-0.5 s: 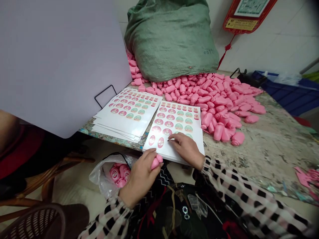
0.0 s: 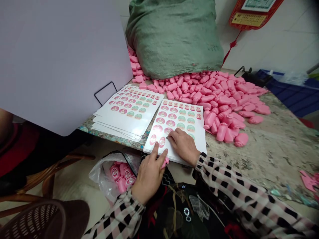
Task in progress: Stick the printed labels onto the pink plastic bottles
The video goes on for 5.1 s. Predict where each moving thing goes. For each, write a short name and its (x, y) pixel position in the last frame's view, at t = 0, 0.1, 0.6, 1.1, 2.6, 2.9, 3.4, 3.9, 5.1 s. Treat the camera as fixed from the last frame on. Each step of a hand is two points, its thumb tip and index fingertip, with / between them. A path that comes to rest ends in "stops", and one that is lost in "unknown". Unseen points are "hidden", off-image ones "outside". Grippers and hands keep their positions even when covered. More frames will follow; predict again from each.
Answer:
right hand: (169, 137)/(170, 138) (169, 138)/(170, 139) (169, 138)/(170, 139) (170, 141)/(169, 141) (170, 148)/(165, 149) (170, 147)/(166, 147) (169, 143)/(167, 143) (169, 139)/(168, 139) (167, 136)/(169, 138)

